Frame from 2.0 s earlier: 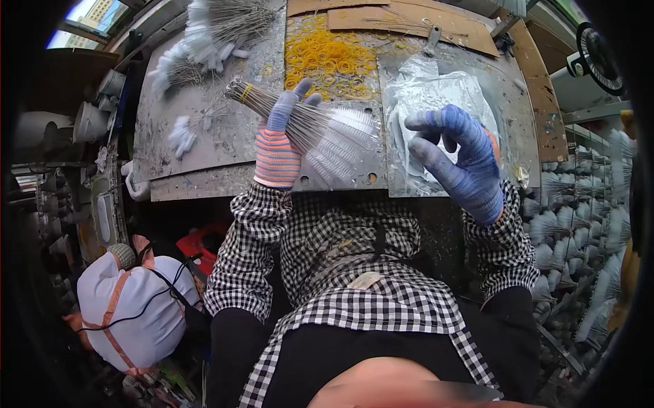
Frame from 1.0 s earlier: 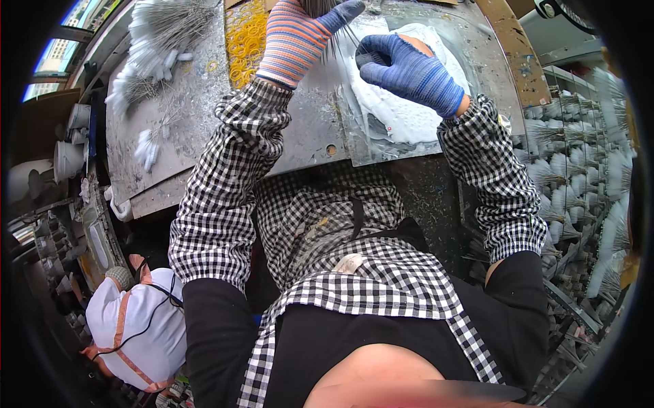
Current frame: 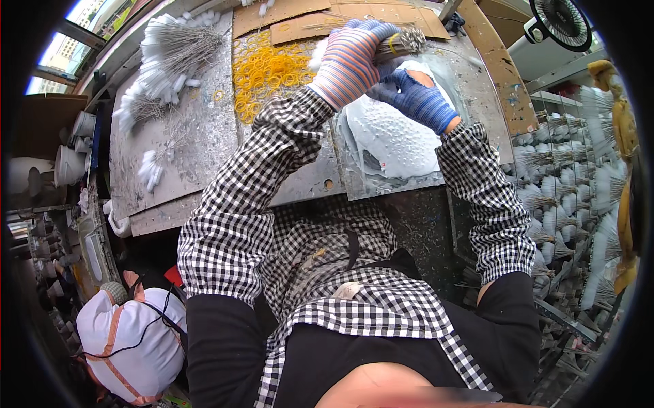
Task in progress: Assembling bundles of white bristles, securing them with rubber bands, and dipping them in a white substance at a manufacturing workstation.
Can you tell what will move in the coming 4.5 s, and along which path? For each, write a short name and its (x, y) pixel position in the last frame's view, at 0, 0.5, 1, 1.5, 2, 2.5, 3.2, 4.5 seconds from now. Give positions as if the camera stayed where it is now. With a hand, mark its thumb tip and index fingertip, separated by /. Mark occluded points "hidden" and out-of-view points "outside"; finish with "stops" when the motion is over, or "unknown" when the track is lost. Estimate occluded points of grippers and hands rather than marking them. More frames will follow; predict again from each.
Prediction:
rubber-banded bundle of white wire brushes: (368, 49) (369, 71) (375, 68) (369, 75) (373, 76) (379, 83) (287, 100) (209, 182)
left hand: (395, 62)/(397, 32) (390, 92)/(408, 71) (396, 79)/(409, 57) (390, 84)/(404, 77) (393, 81)/(410, 73) (399, 92)/(414, 81) (251, 81)/(271, 76) (179, 216)/(192, 179)
right hand: (370, 91)/(378, 81) (371, 101)/(372, 85) (379, 104)/(383, 98) (370, 103)/(368, 90) (374, 105)/(374, 91) (372, 108)/(375, 95) (418, 144)/(422, 122) (348, 266)/(335, 256)

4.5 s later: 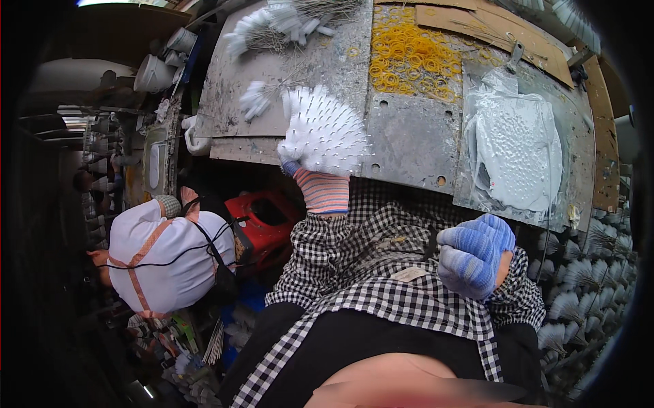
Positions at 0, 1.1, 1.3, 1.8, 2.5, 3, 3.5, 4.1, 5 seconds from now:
rubber-banded bundle of white wire brushes: (322, 133) (371, 105) (383, 110) (389, 103) (410, 88) (488, 106) (511, 114) (511, 114) (413, 123)
left hand: (278, 155)/(306, 124) (358, 71)/(385, 83) (390, 96)/(404, 95) (392, 107)/(403, 94) (416, 85)/(414, 56) (519, 99)/(521, 73) (508, 119)/(528, 108) (510, 125)/(529, 113) (370, 91)/(414, 83)
right hand: (441, 266)/(441, 253) (444, 120)/(451, 94) (410, 129)/(417, 102) (432, 132)/(431, 124) (440, 119)/(443, 109) (502, 118)/(501, 104) (497, 122)/(497, 112) (499, 126)/(500, 115) (464, 289)/(480, 290)

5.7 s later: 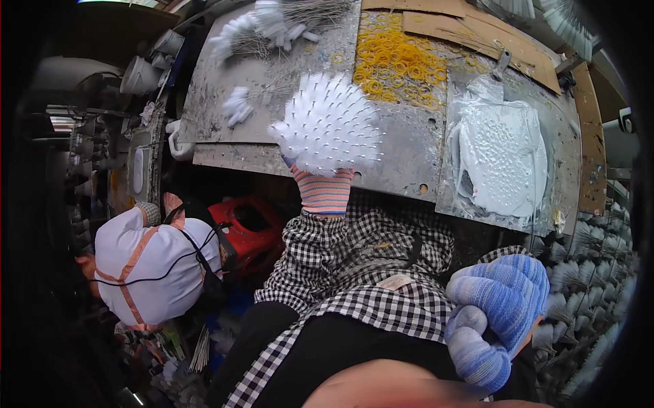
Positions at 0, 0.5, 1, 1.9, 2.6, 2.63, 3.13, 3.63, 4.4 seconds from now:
rubber-banded bundle of white wire brushes: (327, 126) (297, 130) (319, 137) (348, 86) (485, 104) (485, 104) (482, 102) (440, 100) (365, 142)
left hand: (286, 142)/(321, 111) (285, 118)/(282, 101) (338, 138)/(339, 108) (359, 92)/(353, 60) (495, 126)/(514, 122) (495, 127)/(513, 124) (491, 126)/(511, 122) (404, 73)/(442, 68) (354, 159)/(370, 147)
right hand: (441, 310)/(448, 305) (369, 136)/(375, 101) (348, 144)/(343, 116) (385, 113)/(384, 97) (482, 131)/(488, 125) (481, 132)/(488, 125) (480, 131)/(483, 125) (559, 195)/(578, 178) (463, 206)/(466, 195)

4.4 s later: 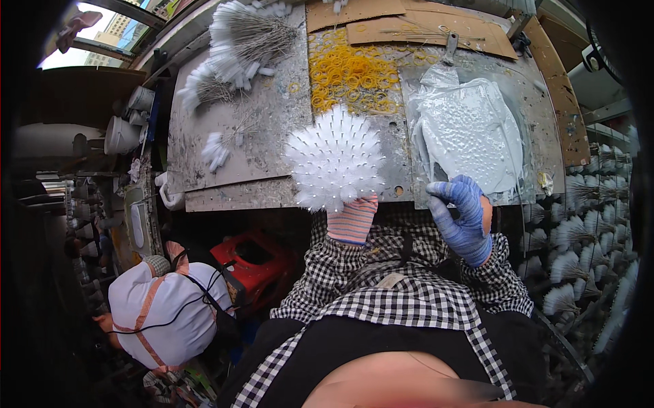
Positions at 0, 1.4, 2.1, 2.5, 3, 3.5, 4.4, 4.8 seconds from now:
rubber-banded bundle of white wire brushes: (335, 161) (256, 175) (331, 127) (421, 105) (442, 109) (441, 105) (295, 144) (299, 145)
left hand: (329, 179)/(340, 165) (221, 178)/(233, 150) (335, 104)/(337, 81) (447, 98)/(447, 76) (462, 121)/(465, 109) (456, 123)/(466, 106) (255, 147)/(284, 117) (271, 128)/(286, 119)
right hand: (435, 199)/(434, 189) (400, 209)/(394, 197) (381, 152)/(378, 138) (437, 121)/(437, 105) (440, 127)/(445, 115) (443, 125)/(446, 114) (426, 159)/(424, 147) (384, 153)/(380, 136)

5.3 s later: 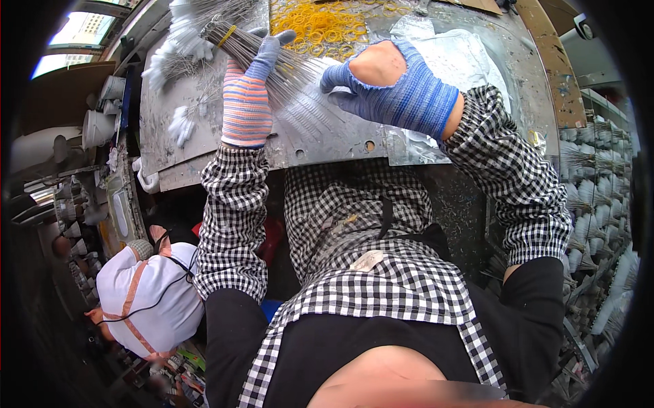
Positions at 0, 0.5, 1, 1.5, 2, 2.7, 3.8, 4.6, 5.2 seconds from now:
rubber-banded bundle of white wire brushes: (278, 73) (384, 47) (418, 58) (413, 50) (315, 90) (295, 116) (218, 180) (246, 139) (300, 82)
left hand: (273, 40)/(269, 34) (421, 30)/(414, 4) (439, 61)/(453, 59) (432, 58)/(438, 40) (295, 113)/(314, 92) (281, 138)/(297, 116) (195, 208)/(198, 177) (238, 133)/(209, 101) (280, 65)/(284, 49)
right hand: (341, 94)/(338, 85) (405, 67)/(411, 52) (419, 82)/(427, 70) (420, 76)/(426, 66) (453, 144)/(459, 144) (411, 159)/(416, 158) (351, 184)/(354, 180) (288, 131)/(286, 127) (334, 90)/(336, 75)

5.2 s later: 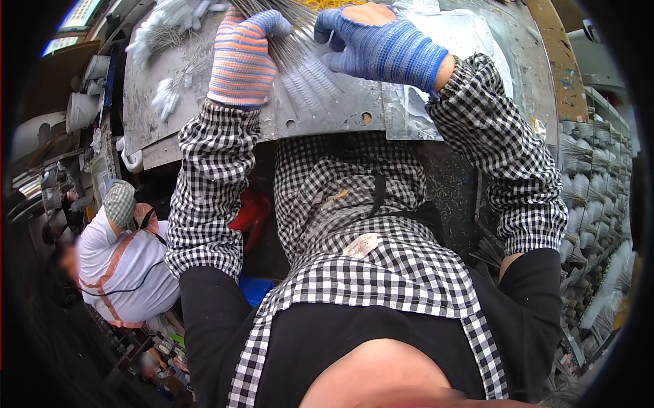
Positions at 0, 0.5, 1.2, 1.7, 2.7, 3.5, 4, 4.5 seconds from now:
rubber-banded bundle of white wire brushes: (291, 46) (341, 29) (393, 35) (444, 43) (228, 57) (186, 109) (189, 76) (161, 14)
left hand: (269, 28)/(273, 10) outside (437, 1)/outside (444, 41)/(464, 42) (177, 88)/(200, 56) (158, 142)/(170, 114) (141, 99)/(145, 84) outside
right hand: (329, 54)/(331, 38) (381, 46)/(382, 36) (410, 29)/(409, 14) (421, 53)/(422, 42) (438, 104)/(444, 90) (340, 154)/(336, 143) (349, 146)/(350, 132) unknown

